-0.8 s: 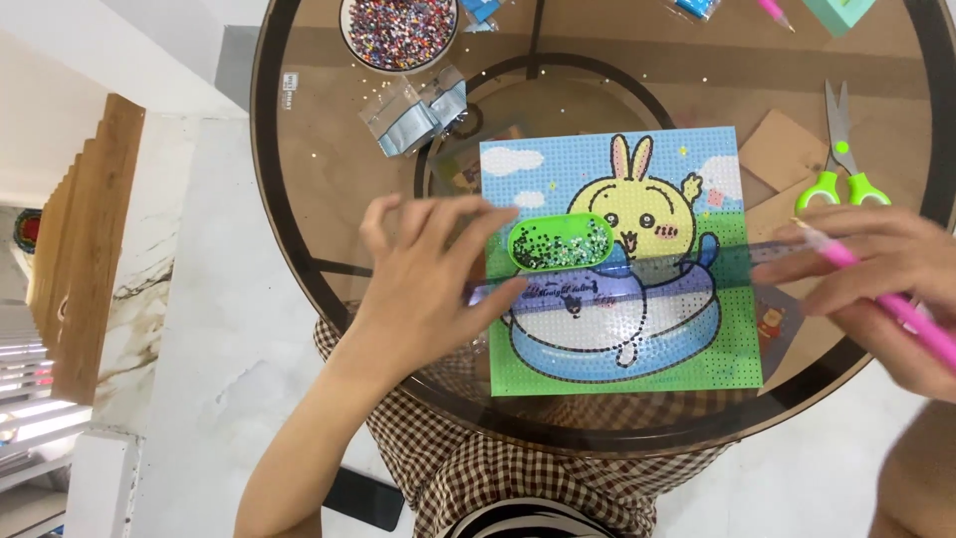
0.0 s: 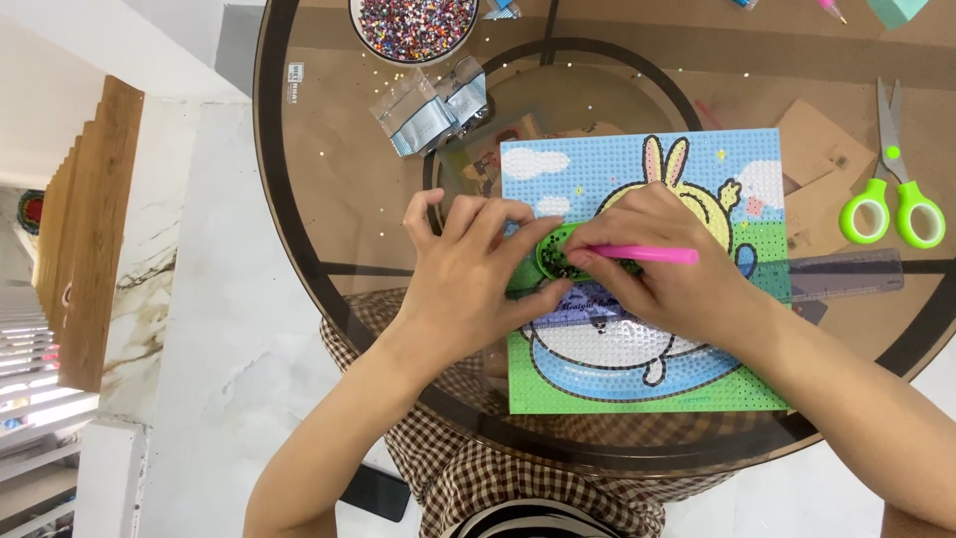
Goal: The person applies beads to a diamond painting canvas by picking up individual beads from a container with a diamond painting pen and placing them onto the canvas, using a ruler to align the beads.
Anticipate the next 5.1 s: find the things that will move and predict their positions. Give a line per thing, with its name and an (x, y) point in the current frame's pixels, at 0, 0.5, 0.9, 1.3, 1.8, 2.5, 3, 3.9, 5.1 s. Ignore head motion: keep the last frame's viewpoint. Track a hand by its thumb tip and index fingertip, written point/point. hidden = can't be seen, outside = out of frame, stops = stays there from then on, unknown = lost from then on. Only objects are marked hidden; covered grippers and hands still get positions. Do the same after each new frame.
pink diamond painting pen: (635, 254) (834, 355) (771, 409) (755, 418) (888, 293) (897, 417) outside (640, 258) (792, 426)
transparent purple ruler: (684, 293) (684, 293) (684, 293) (684, 293) (681, 274) (645, 381) (702, 319) (687, 307) (687, 307)
green oval bead tray: (586, 250) (589, 247) (597, 249) (599, 248) (607, 255) (607, 255) (607, 255) (583, 242) (586, 245)
left hand: (566, 278)/(551, 220) (563, 272)/(547, 217) (568, 275)/(551, 218) (566, 275)/(550, 217) (558, 266)/(540, 216) (474, 428)/(497, 401) (555, 317)/(547, 237) (566, 279)/(551, 210) (565, 275)/(551, 212)
right hand: (575, 262)/(575, 251) (720, 356)/(704, 353) (692, 406)/(691, 403) (682, 405)/(686, 407) (837, 296)/(836, 280) (841, 408)/(839, 407) (900, 292)/(877, 290) (583, 264)/(577, 250) (718, 426)/(711, 423)

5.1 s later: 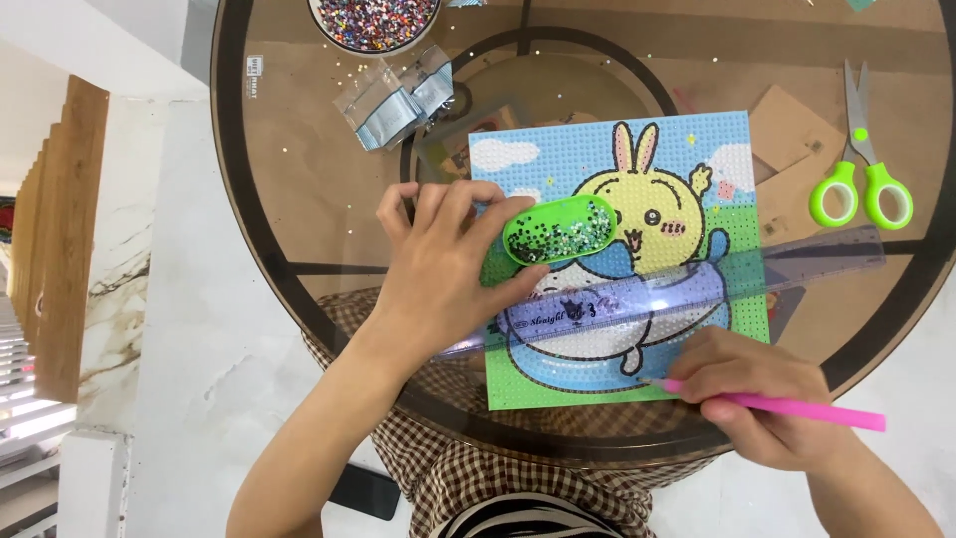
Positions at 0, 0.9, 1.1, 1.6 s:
pink diamond painting pen: (769, 403) (738, 421) (737, 420) (824, 406)
right hand: (698, 407)/(690, 404) (661, 408)/(666, 405) (660, 404)/(665, 400) (739, 410)/(717, 408)

